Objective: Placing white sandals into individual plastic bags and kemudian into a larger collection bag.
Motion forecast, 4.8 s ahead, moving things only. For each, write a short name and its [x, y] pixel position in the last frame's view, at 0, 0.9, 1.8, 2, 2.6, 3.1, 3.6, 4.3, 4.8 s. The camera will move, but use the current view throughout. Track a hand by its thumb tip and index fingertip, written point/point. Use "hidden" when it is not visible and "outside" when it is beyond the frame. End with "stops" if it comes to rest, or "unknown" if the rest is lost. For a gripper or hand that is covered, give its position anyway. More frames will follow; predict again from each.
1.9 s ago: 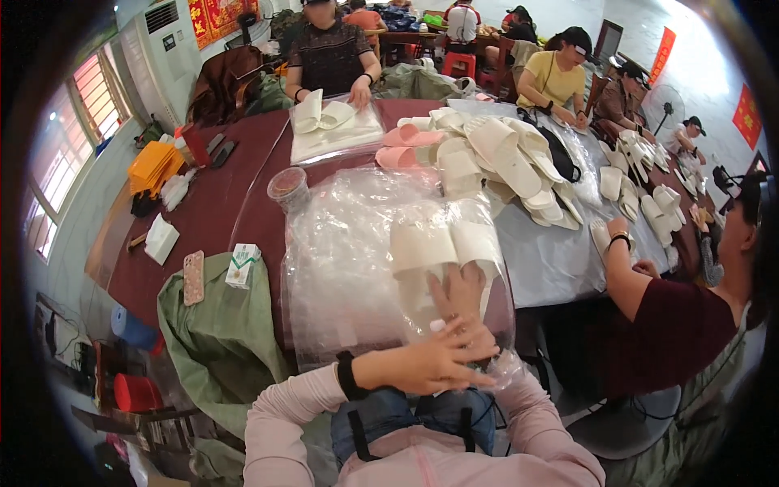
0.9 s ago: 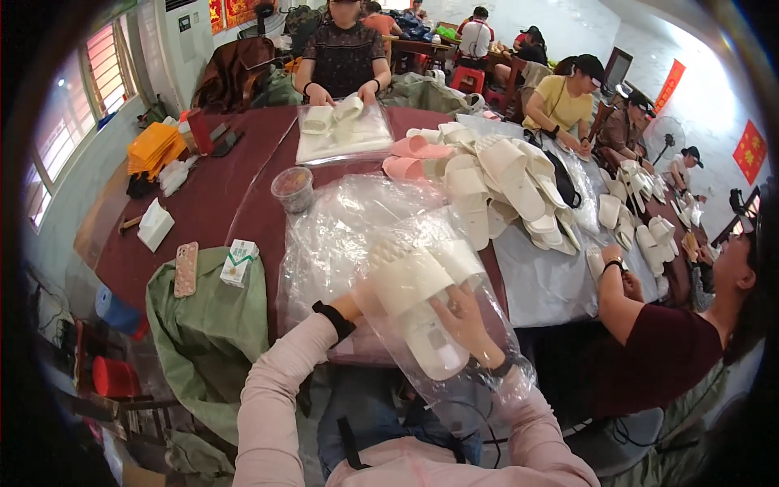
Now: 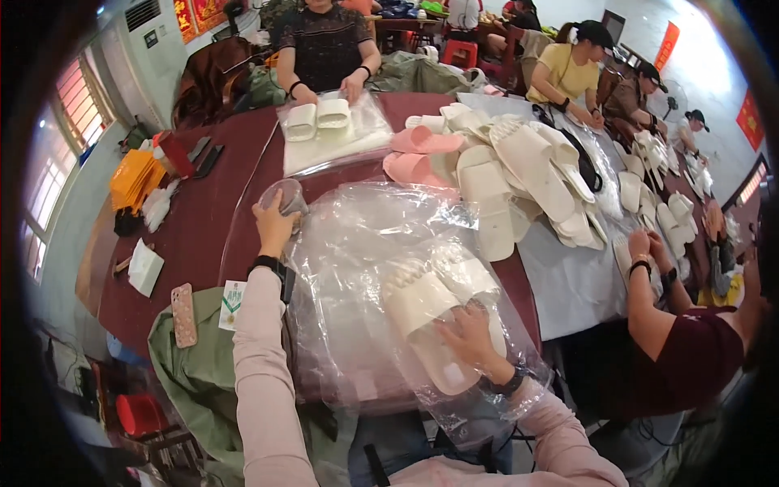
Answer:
white sandal pair in clear bag: [446, 312] [491, 322] [360, 405] [244, 445] [260, 462] [251, 444] [265, 414] hidden hidden
small round clear plastic container: [284, 201] [365, 221] [365, 231] stops
left hand: [297, 216]/[278, 189] [370, 246]/[356, 203] [461, 483]/[465, 476] [336, 481]/[351, 471] [228, 464]/[235, 472] [208, 429]/[212, 437] [210, 404]/[222, 400] [279, 433]/[278, 430] [263, 418]/[251, 414]
right hand: [440, 327]/[447, 310] [487, 342]/[495, 326] [432, 457]/[412, 433] [384, 482]/[341, 462] [386, 442]/[355, 418] [394, 441]/[366, 414] [390, 395]/[373, 363] [372, 383]/[358, 347] [346, 335]/[334, 301]

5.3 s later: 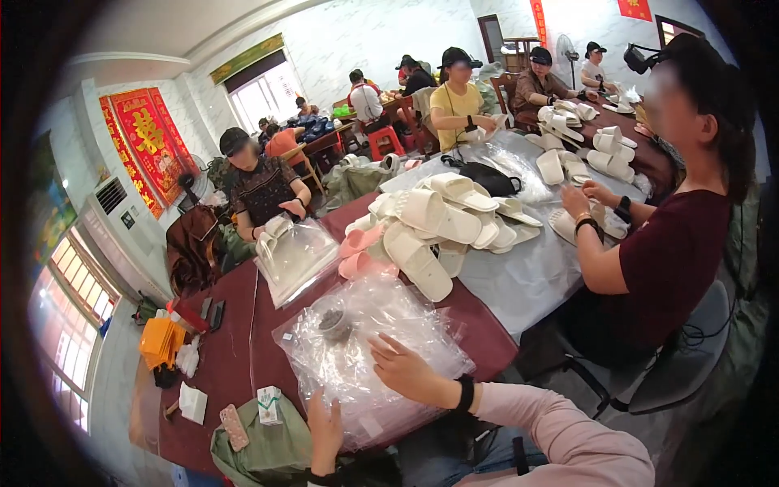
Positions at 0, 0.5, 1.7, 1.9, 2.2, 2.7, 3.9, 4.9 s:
small round clear plastic container: [335, 326] [335, 326] [335, 326] [335, 326] [341, 328] [340, 326] [258, 360] [258, 361]
left hand: [335, 402]/[320, 391] [379, 399]/[365, 383] [357, 364]/[328, 338] [363, 353]/[332, 324] [360, 340]/[335, 319] [344, 332]/[333, 322] [273, 370]/[256, 363] [420, 396]/[401, 371]
right hand: [386, 373]/[383, 362] [422, 387]/[418, 377] [407, 393]/[400, 365] [407, 393]/[401, 365] [409, 396]/[403, 369] [412, 394]/[406, 368] [414, 392]/[407, 366] [421, 376]/[415, 353]

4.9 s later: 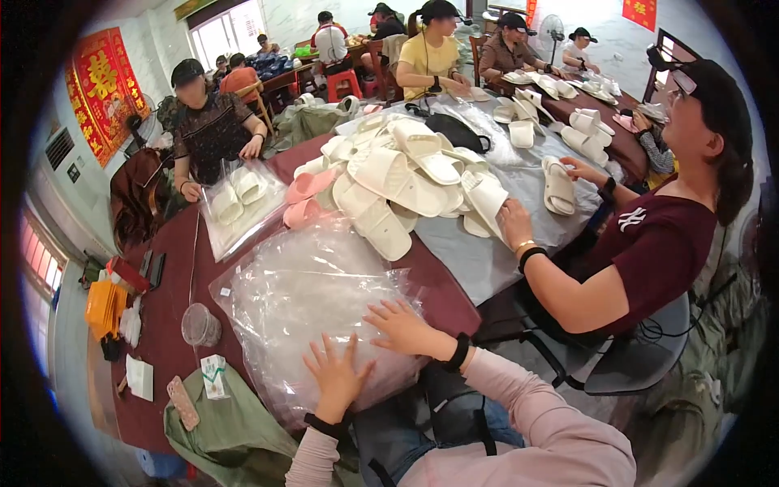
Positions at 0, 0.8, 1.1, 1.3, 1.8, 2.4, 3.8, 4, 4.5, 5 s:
pair of white sandals: [397, 181] [397, 181] [401, 190] [407, 191] [386, 208] [358, 318] [363, 401] [386, 436] [387, 404] [393, 369]
clear plastic bag: hidden hidden hidden hidden hidden hidden [319, 313] [319, 313] [320, 316] [336, 317]
left hand: [373, 363]/[352, 335] [374, 360]/[352, 336] [375, 360]/[352, 335] [377, 359]/[355, 333] [372, 359]/[350, 332] [375, 356]/[351, 332] [356, 388]/[350, 366] [355, 383]/[355, 358] [332, 366]/[335, 343] [358, 366]/[357, 337]
right hand: [374, 342]/[367, 315] [426, 210]/[453, 197] [431, 206]/[460, 192] [433, 211]/[463, 203] [393, 231]/[390, 230] [422, 333]/[396, 324] [436, 406]/[406, 390] [450, 434]/[413, 423] [434, 418]/[414, 400] [416, 388]/[409, 365]

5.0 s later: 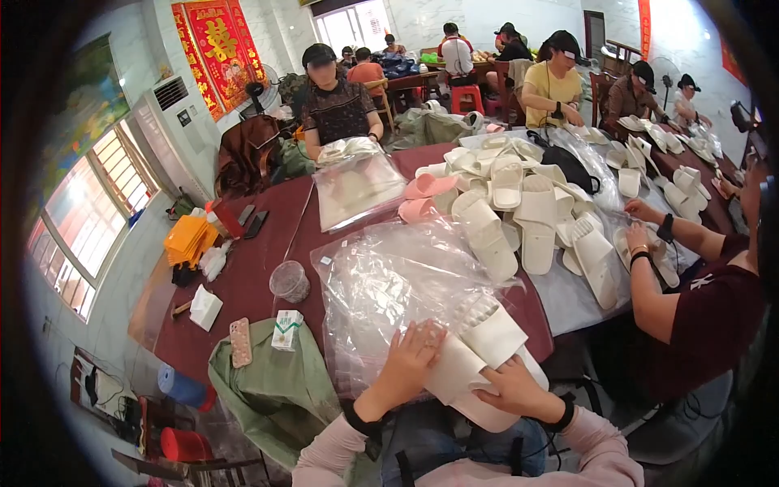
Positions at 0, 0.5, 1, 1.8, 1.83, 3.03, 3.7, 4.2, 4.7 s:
pair of white sandals: [475, 360] [476, 349] [466, 340] [462, 331] [462, 331] [453, 339] [463, 311] [450, 319] [448, 308]
clear plastic bag: [426, 310] [440, 313] [440, 311] [439, 307] [439, 307] [439, 311] [456, 293] [449, 304] [447, 302]
left hand: [433, 358]/[443, 331] [447, 365]/[460, 338] [455, 369]/[476, 347] [458, 375]/[480, 354] [458, 375]/[481, 354] [483, 382]/[506, 363] [437, 378]/[419, 349] [415, 362]/[398, 341] [416, 362]/[421, 350]
right hand: [476, 394]/[479, 371] [475, 380]/[482, 358] [466, 371]/[474, 349] [457, 369]/[463, 348] [456, 368]/[462, 347] [465, 365]/[466, 342] [452, 341]/[465, 328] [440, 343]/[452, 323] [429, 325]/[442, 306]

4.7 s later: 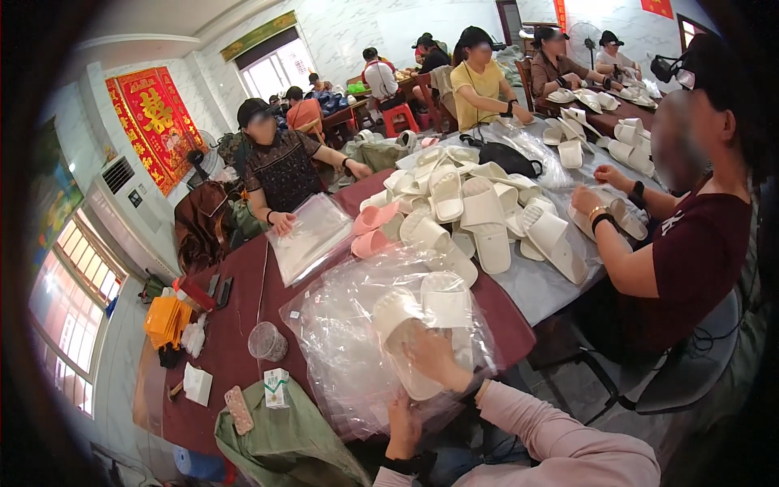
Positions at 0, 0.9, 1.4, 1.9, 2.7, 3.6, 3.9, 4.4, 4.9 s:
pair of white sandals: [424, 329] [423, 330] [425, 321] [427, 321] [425, 326] [420, 327] [417, 327] [409, 310] [479, 324]
clear plastic bag: [422, 323] [423, 327] [425, 321] [427, 321] [425, 324] [417, 325] [414, 325] [409, 310] [482, 321]
left hand: [406, 388]/[409, 375] [419, 389]/[420, 380] [418, 387]/[417, 382] [423, 378]/[422, 372] [428, 382]/[432, 376] [425, 378]/[431, 375] [424, 377]/[430, 372] [430, 389]/[415, 371] [429, 373]/[413, 354]
right hand: [410, 349]/[417, 328] [427, 385]/[416, 360] [428, 375]/[426, 348] [443, 379]/[434, 346] [449, 371]/[443, 347] [467, 352]/[465, 338] [446, 374]/[439, 345] [458, 298]/[441, 287] [549, 261]/[542, 240]

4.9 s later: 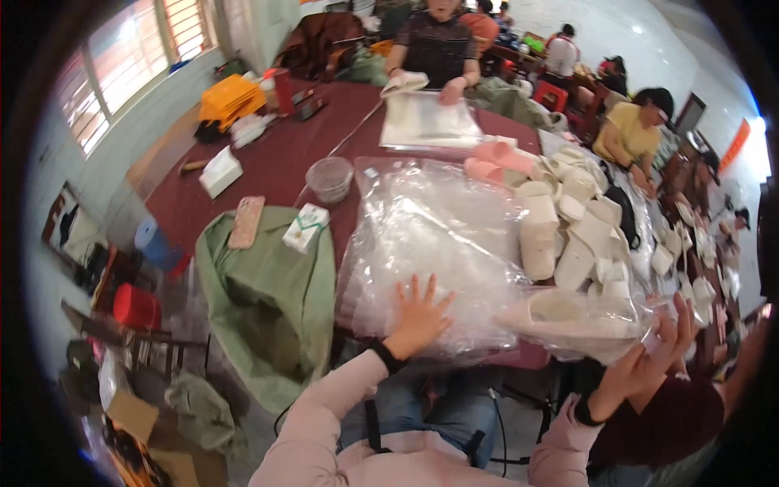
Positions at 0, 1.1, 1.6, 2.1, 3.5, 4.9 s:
pair of white sandals: [576, 321] [252, 323] [256, 311] hidden hidden hidden
clear plastic bag: [579, 321] [254, 323] [256, 311] hidden hidden hidden
left hand: [452, 317]/[452, 291] [451, 335]/[441, 307] [441, 357]/[441, 327] [418, 343]/[433, 323] outside [305, 244]/[302, 218]
right hand: [659, 322]/[665, 304] [284, 277]/[284, 281] [273, 310]/[274, 294] [458, 333]/[471, 300] [512, 291]/[505, 288] [437, 310]/[446, 302]

